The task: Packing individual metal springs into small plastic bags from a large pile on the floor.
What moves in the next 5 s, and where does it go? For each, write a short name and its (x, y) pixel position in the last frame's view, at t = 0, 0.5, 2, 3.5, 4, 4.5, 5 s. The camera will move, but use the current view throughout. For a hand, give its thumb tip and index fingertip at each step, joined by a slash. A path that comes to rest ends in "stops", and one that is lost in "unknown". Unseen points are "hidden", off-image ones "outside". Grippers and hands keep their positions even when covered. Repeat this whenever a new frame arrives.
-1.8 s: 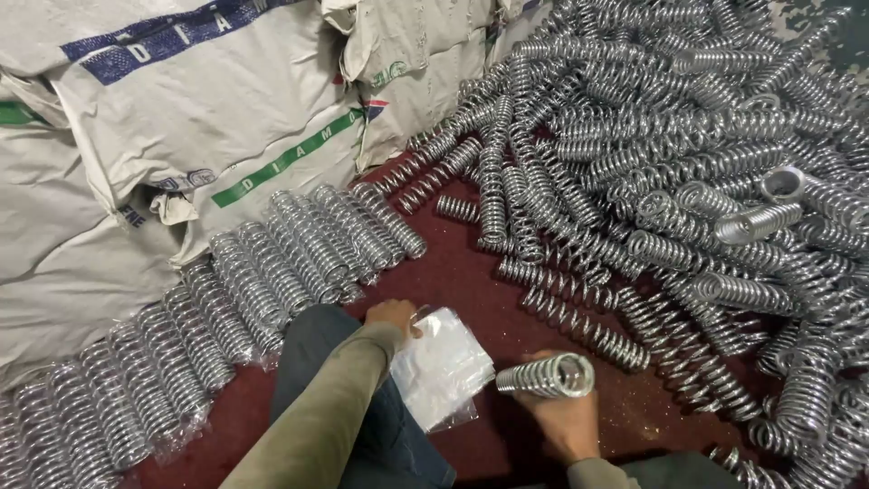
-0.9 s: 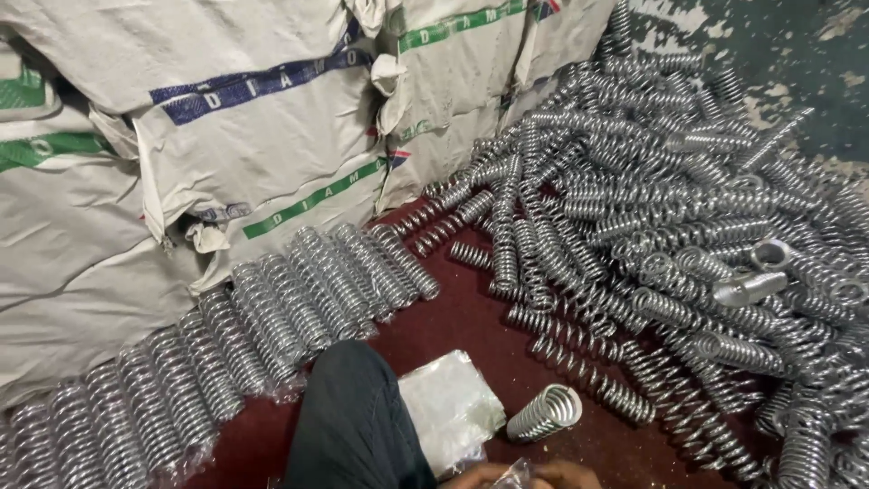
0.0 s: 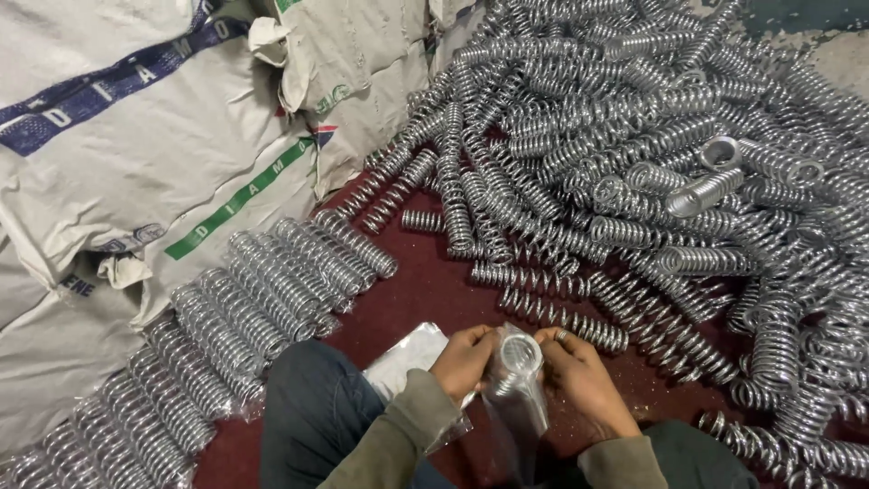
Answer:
chrome coil spring: (513, 361) (507, 362) (525, 460) (291, 272) (293, 271) (282, 268) (268, 297)
chrome coil spring: (565, 319) (565, 319) (565, 319) (565, 319) (565, 319) (565, 319) (558, 356)
clear plastic bag: (516, 401) (490, 355) (521, 462) (291, 272) (293, 271) (282, 268) (268, 297)
left hand: (497, 330)/(507, 345) (455, 359)/(461, 352) (530, 471)/(540, 432) (345, 285)/(320, 255) (345, 281)/(322, 253) (350, 297)/(327, 263) (408, 366)/(405, 347)
right hand: (540, 337)/(532, 353) (516, 375)/(521, 372) (543, 467)/(523, 405) unknown

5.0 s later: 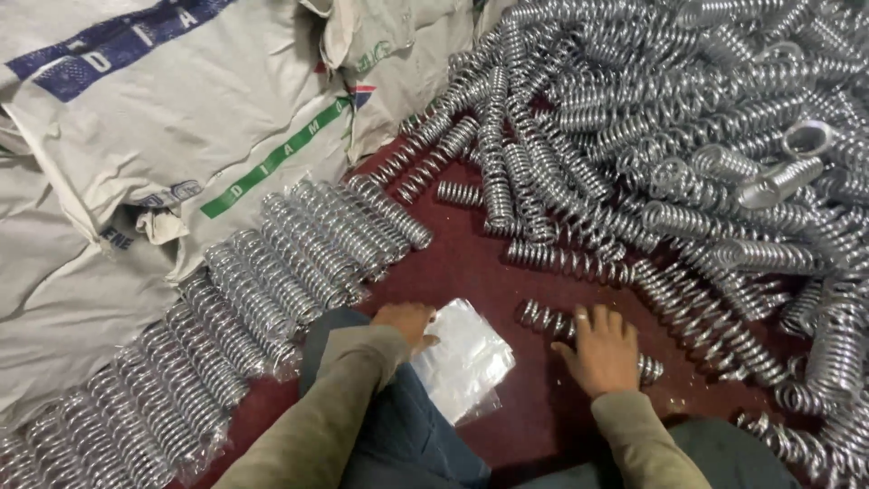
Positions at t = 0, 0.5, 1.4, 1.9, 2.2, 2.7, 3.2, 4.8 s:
chrome coil spring: (589, 340) (563, 353) (561, 354) (561, 354) (561, 354) (566, 343) (561, 351) (331, 261)
clear plastic bag: (459, 356) (457, 351) outside outside outside (572, 384) (548, 336) (329, 261)
left hand: (434, 337)/(431, 318) (415, 297)/(421, 299) outside/(582, 459) (514, 459)/(551, 469) (565, 473)/(571, 482) (563, 315)/(570, 325) (525, 353)/(521, 343) (368, 307)/(377, 289)
right hand: (556, 348)/(581, 307) (538, 357)/(555, 341) (627, 437)/(625, 438) (607, 448)/(596, 451) (608, 452)/(601, 465) (604, 326)/(594, 333) (562, 361)/(559, 361) (675, 355)/(682, 343)

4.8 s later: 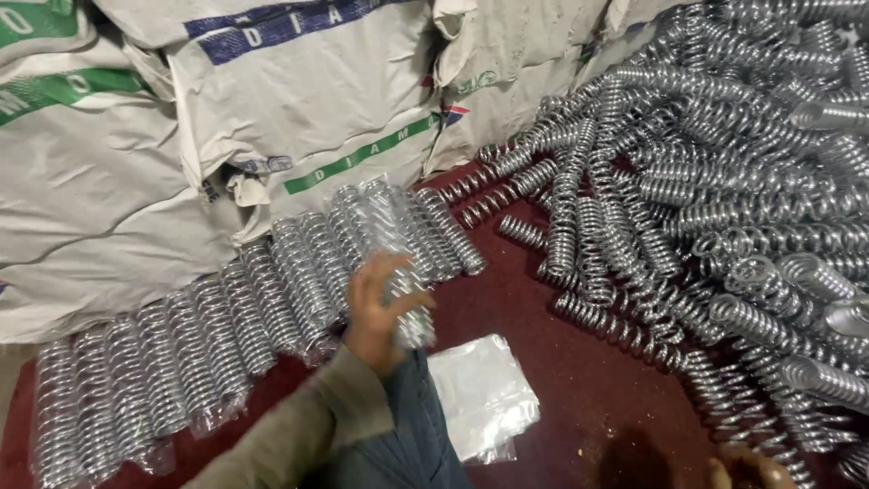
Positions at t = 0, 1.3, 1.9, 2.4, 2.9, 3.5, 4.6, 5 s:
chrome coil spring: (396, 265) (380, 238) stops
chrome coil spring: (733, 414) (602, 447) (617, 446) (617, 446) (617, 446) (602, 442) (580, 484) outside
clear plastic bag: (396, 265) (380, 238) stops
clear plastic bag: (481, 394) (486, 378) outside outside outside (599, 449) (584, 485) outside
left hand: (417, 318)/(432, 303) (461, 326)/(462, 324) (557, 479)/outside outside (574, 462)/outside (577, 411)/(565, 426) outside/(611, 451) outside
right hand: (708, 459)/(718, 449) (615, 391)/(636, 407) outside outside unknown

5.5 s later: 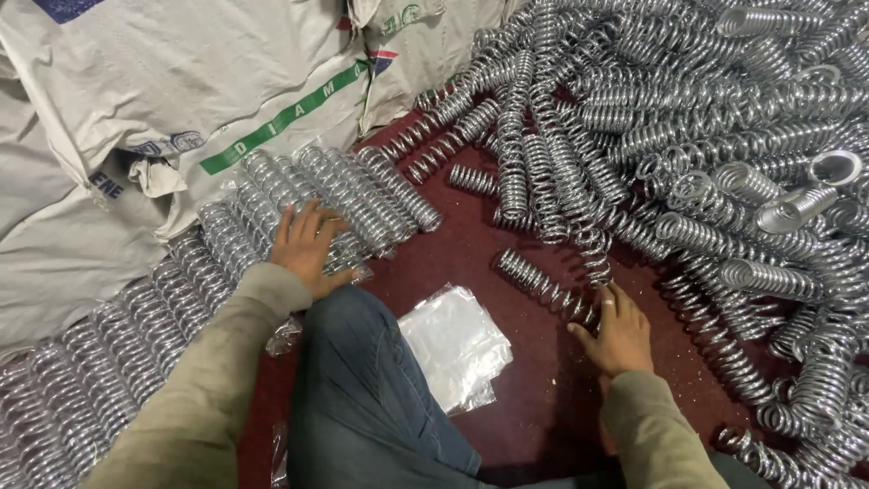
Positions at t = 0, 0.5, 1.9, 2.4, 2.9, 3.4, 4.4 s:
chrome coil spring: (546, 288) (550, 320) (556, 359) (562, 361) (555, 349) (556, 323) (525, 401)
clear plastic bag: (454, 345) (454, 341) (531, 483) (547, 398) (555, 346) (558, 318) (525, 401)
left hand: (359, 275)/(349, 232) (433, 311)/(420, 290) (555, 444)/(555, 468) (557, 333)/(556, 346) (514, 348)/(511, 348) (546, 380)/(535, 344) (539, 423)/(545, 388)
right hand: (571, 328)/(602, 288) (536, 326)/(568, 304) (597, 404)/(595, 458) (598, 336)/(588, 348) (549, 359)/(545, 362) (535, 404)/(547, 362) (537, 411)/(554, 376)

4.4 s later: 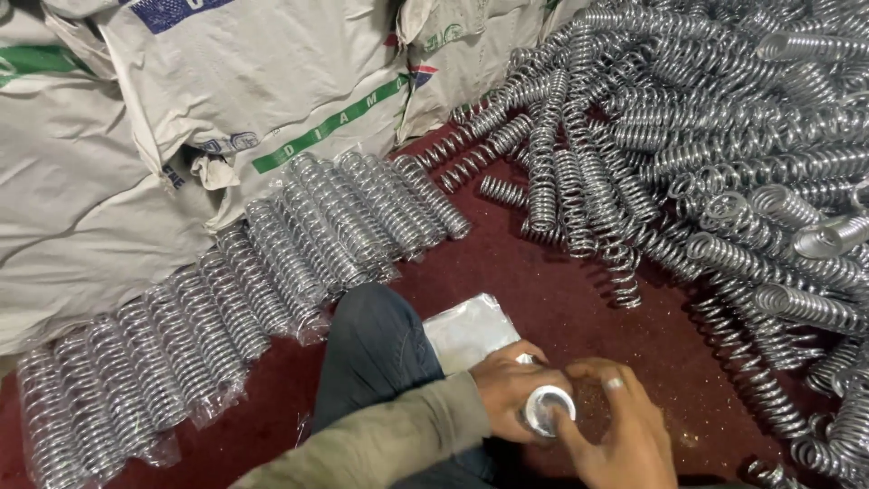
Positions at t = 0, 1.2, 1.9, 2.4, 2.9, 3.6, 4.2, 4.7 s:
chrome coil spring: (543, 402) (322, 234) stops
chrome coil spring: (618, 266) (591, 374) (585, 385) (585, 385) (592, 377) (574, 378) (576, 391) (573, 471)
clear plastic bag: (543, 402) (322, 234) stops
clear plastic bag: (470, 333) (483, 346) (551, 362) outside (592, 453) (603, 374) (572, 397) (572, 471)
left hand: (556, 426)/(564, 392) (463, 311)/(455, 300) (545, 334)/(562, 317) (576, 468)/(581, 480) (577, 354)/(575, 369) (531, 385)/(549, 359) (572, 458)/(554, 382) outside/(620, 465)
right hand: (555, 414)/(574, 382) (600, 362)/(598, 382) (600, 370)/(624, 339) (621, 466)/(632, 484) (624, 368)/(615, 371) (589, 403)/(587, 373) (588, 424)/(578, 399) (603, 479)/(607, 416)

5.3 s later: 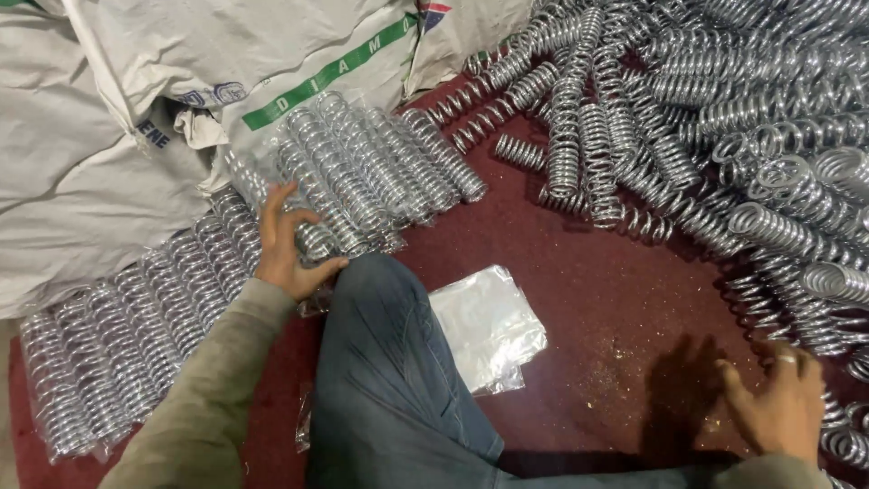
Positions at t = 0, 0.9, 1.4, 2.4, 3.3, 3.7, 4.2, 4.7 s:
chrome coil spring: (767, 319) (662, 352) (598, 372) (609, 359) (594, 359) (581, 354) (602, 381) (608, 369)
clear plastic bag: (486, 326) (489, 318) (504, 292) (548, 441) (599, 354) (580, 353) (602, 379) (609, 368)
left hand: (345, 254)/(321, 225) (490, 286)/(471, 256) (511, 255)/(497, 252) (583, 354)/(586, 365) (568, 383)/(572, 335) (586, 433)/(566, 351) (651, 395)/(639, 394) (630, 425)/(638, 382)
right hand: (713, 366)/(752, 347) (613, 360)/(639, 336) (578, 362)/(628, 322) (624, 397)/(612, 396) (592, 384)/(590, 359) (588, 414)/(595, 368) (638, 413)/(667, 382) (627, 402)/(636, 375)

